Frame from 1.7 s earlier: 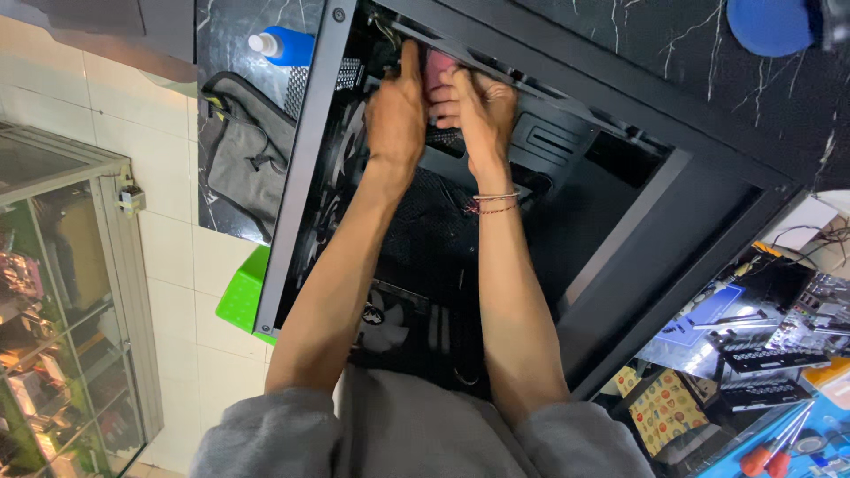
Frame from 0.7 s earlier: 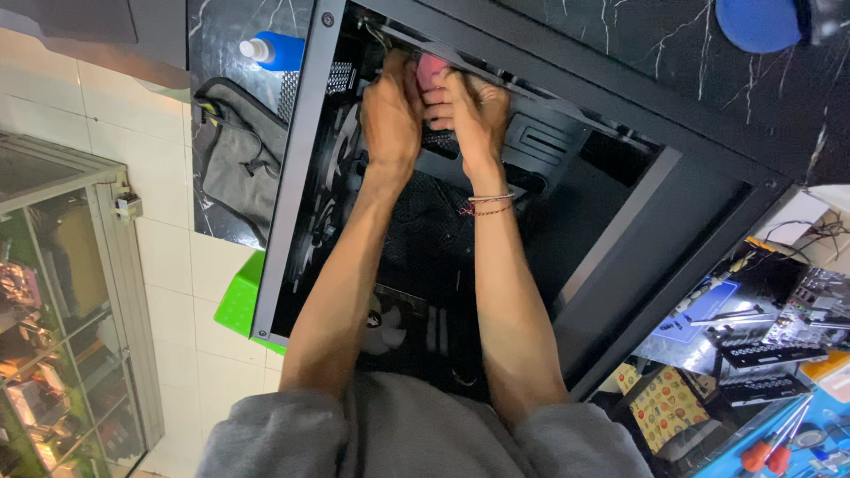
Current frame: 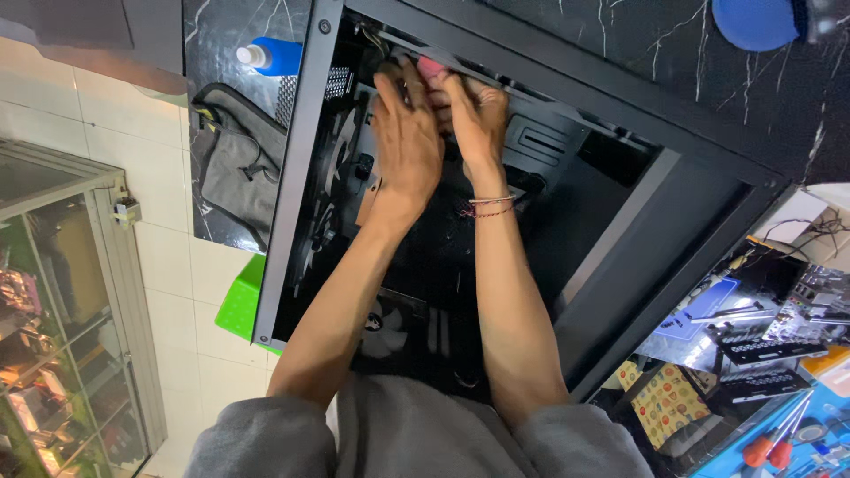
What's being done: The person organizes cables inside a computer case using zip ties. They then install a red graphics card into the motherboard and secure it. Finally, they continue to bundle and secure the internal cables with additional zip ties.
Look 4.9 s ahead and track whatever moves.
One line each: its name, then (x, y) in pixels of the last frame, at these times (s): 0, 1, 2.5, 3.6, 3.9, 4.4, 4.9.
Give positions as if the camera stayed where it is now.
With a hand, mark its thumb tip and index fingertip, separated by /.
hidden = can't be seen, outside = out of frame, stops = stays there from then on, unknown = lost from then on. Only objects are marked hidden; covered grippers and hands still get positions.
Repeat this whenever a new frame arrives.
left hand: (421, 108)/(400, 59) (418, 121)/(403, 58) (409, 133)/(406, 67) (418, 107)/(403, 70) (420, 103)/(411, 81) (393, 69)/(403, 82) (398, 71)/(418, 83)
right hand: (444, 75)/(430, 94) (442, 76)/(430, 91) (449, 81)/(429, 86) (435, 81)/(440, 93) (440, 68)/(430, 88) (449, 77)/(435, 82) (424, 70)/(430, 77)

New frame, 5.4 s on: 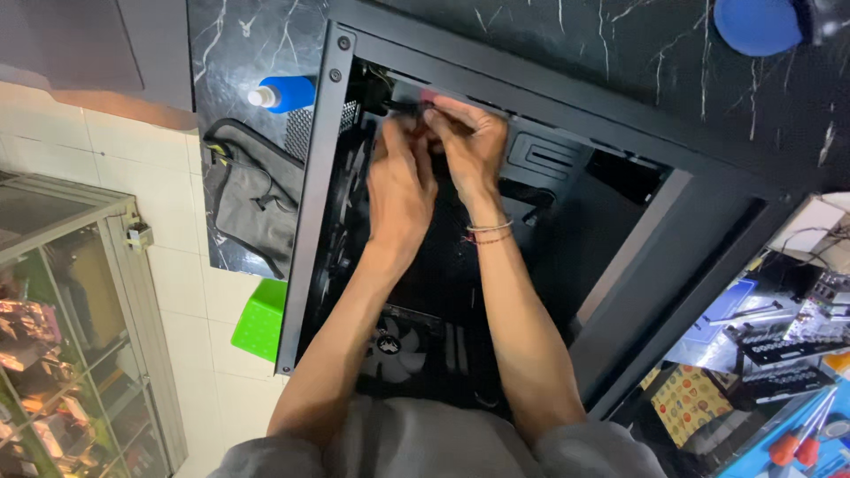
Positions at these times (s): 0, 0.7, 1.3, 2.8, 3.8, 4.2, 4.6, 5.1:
left hand: (421, 137)/(407, 120) (411, 134)/(405, 115) (410, 126)/(415, 104) (404, 103)/(417, 108) (388, 107)/(408, 107) (405, 166)/(378, 100) (422, 145)/(386, 95) (419, 128)/(420, 99)
right hand: (425, 111)/(433, 99) (424, 116)/(417, 122) (428, 104)/(431, 131) (426, 121)/(429, 139) (412, 108)/(408, 102) (413, 107)/(421, 102) (404, 104)/(418, 95) (443, 132)/(423, 98)

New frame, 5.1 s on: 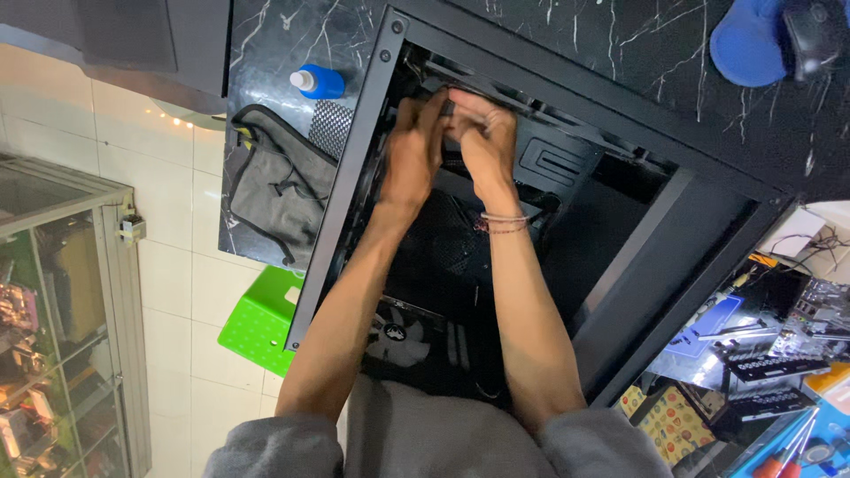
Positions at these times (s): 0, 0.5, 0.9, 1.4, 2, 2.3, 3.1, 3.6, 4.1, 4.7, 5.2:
red SSD: (469, 110) (472, 111) (472, 109) (477, 109) (485, 112) stops
left hand: (440, 123)/(444, 96) (432, 114)/(432, 75) (432, 117)/(440, 81) (463, 123)/(435, 79) (467, 130)/(437, 82) (464, 127)/(441, 84) (449, 136)/(442, 83) (447, 162)/(428, 97) (440, 139)/(435, 100) (455, 128)/(444, 89) (454, 142)/(435, 99)
right hand: (463, 128)/(447, 95) (473, 122)/(464, 113) (472, 120)/(464, 113) (475, 123)/(464, 112) (485, 126)/(488, 131) (481, 127)/(488, 129) (485, 121)/(488, 128) (484, 121)/(488, 129) (480, 126)/(488, 127) (482, 123)/(485, 133) (476, 124)/(486, 126)

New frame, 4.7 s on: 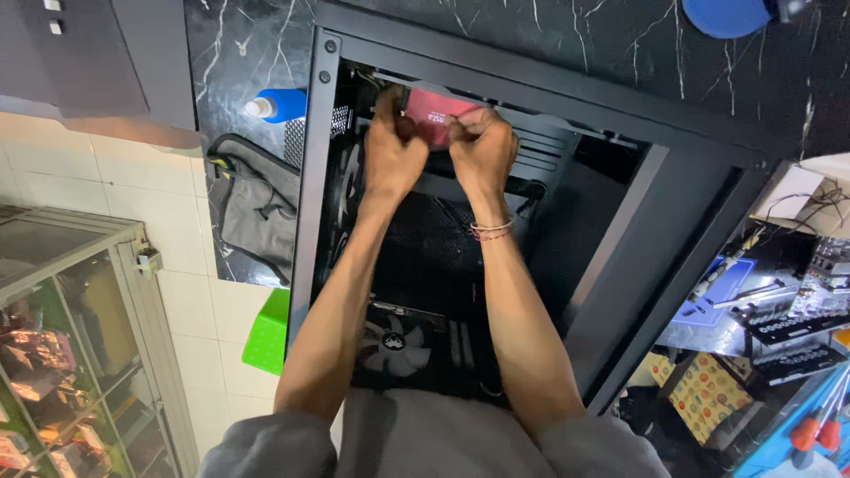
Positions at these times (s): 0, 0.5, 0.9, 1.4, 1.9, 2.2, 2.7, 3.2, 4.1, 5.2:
black computer case: (499, 236) (499, 236) (499, 236) (499, 236) (506, 254) (482, 300) (477, 338) (492, 449) hidden (490, 390)
red SSD: (440, 118) (441, 115) (438, 121) (383, 220) (383, 220) (383, 220) (383, 220) hidden hidden hidden
left hand: (423, 129)/(406, 90) (424, 143)/(399, 102) (435, 157)/(399, 109) (353, 263)/(365, 245) (335, 255)/(305, 188) (259, 350)/(307, 280) (294, 254)/(329, 166) outside/(83, 401) (210, 367)/(206, 283) (76, 377)/(104, 363)
right hand: (452, 118)/(456, 128) (446, 120)/(457, 120) (448, 118)/(458, 121) (383, 148)/(378, 125) (272, 191)/(341, 124) (322, 259)/(342, 179) outside/(475, 354) outside unknown

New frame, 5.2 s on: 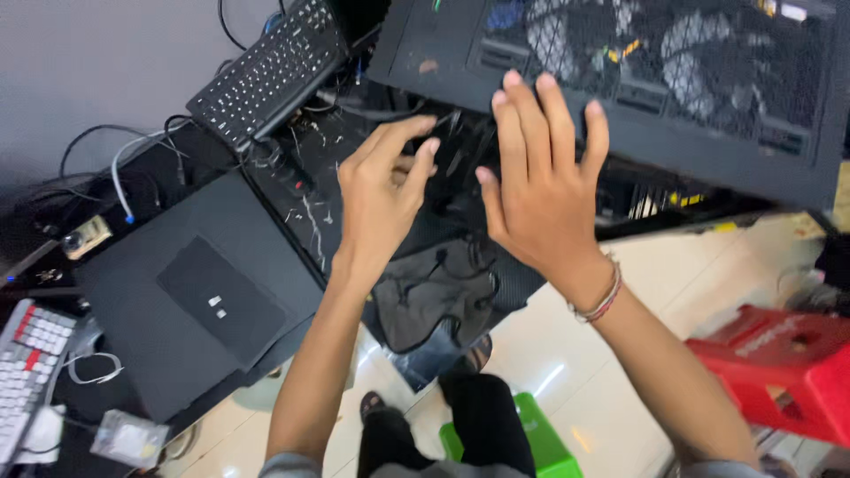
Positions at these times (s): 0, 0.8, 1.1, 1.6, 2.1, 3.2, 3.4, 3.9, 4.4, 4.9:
black computer case: (604, 113) (577, 130) stops
black flat power cable: (432, 139) (420, 132) (417, 139) (399, 120) (421, 134) (423, 155) (418, 161) (406, 173) (413, 184) (412, 182)
left hand: (431, 140)/(436, 122) (427, 145)/(417, 131) (419, 150)/(403, 139) (405, 131)/(395, 122) (425, 142)/(413, 140) (423, 160)/(418, 161) (415, 145)/(418, 155) (362, 98)/(381, 121) (380, 120)/(392, 139) (411, 124)/(412, 136)
right hand: (482, 163)/(498, 93) (439, 142)/(491, 105) (439, 145)/(489, 108) (440, 131)/(448, 133) (440, 128)/(451, 139) (450, 136)/(459, 136) (456, 134)/(455, 144) (465, 149)/(465, 151) (462, 175)/(463, 185) (456, 144)/(460, 157)

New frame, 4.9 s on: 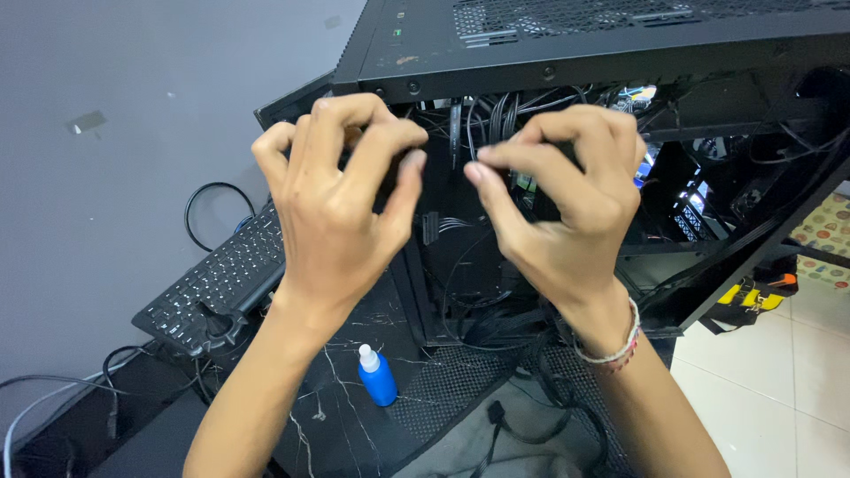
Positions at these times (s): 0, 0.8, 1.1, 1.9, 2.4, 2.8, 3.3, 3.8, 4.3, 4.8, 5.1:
black flat power cable: (432, 227) (419, 264) (423, 268) (433, 234) (427, 239) (436, 239) (433, 222) (436, 221) (436, 223) (443, 231) (448, 237)
left hand: (409, 142)/(415, 143) (416, 239)/(427, 198) (429, 250)/(433, 208) (440, 192)/(429, 184) (421, 230)/(426, 192) (431, 222)/(428, 214) (428, 208)/(342, 118) (419, 208)/(344, 126) (420, 197)/(348, 125) (428, 203)/(356, 128) (429, 225)/(353, 126)
right hand: (475, 150)/(488, 157) (441, 279)/(455, 253) (466, 278)/(465, 256) (449, 258)/(439, 246) (442, 246)/(449, 227) (451, 243)/(454, 217) (433, 231)/(436, 224) (438, 229)/(436, 232) (443, 230)/(443, 224) (430, 242)/(458, 226) (457, 239)/(483, 258)

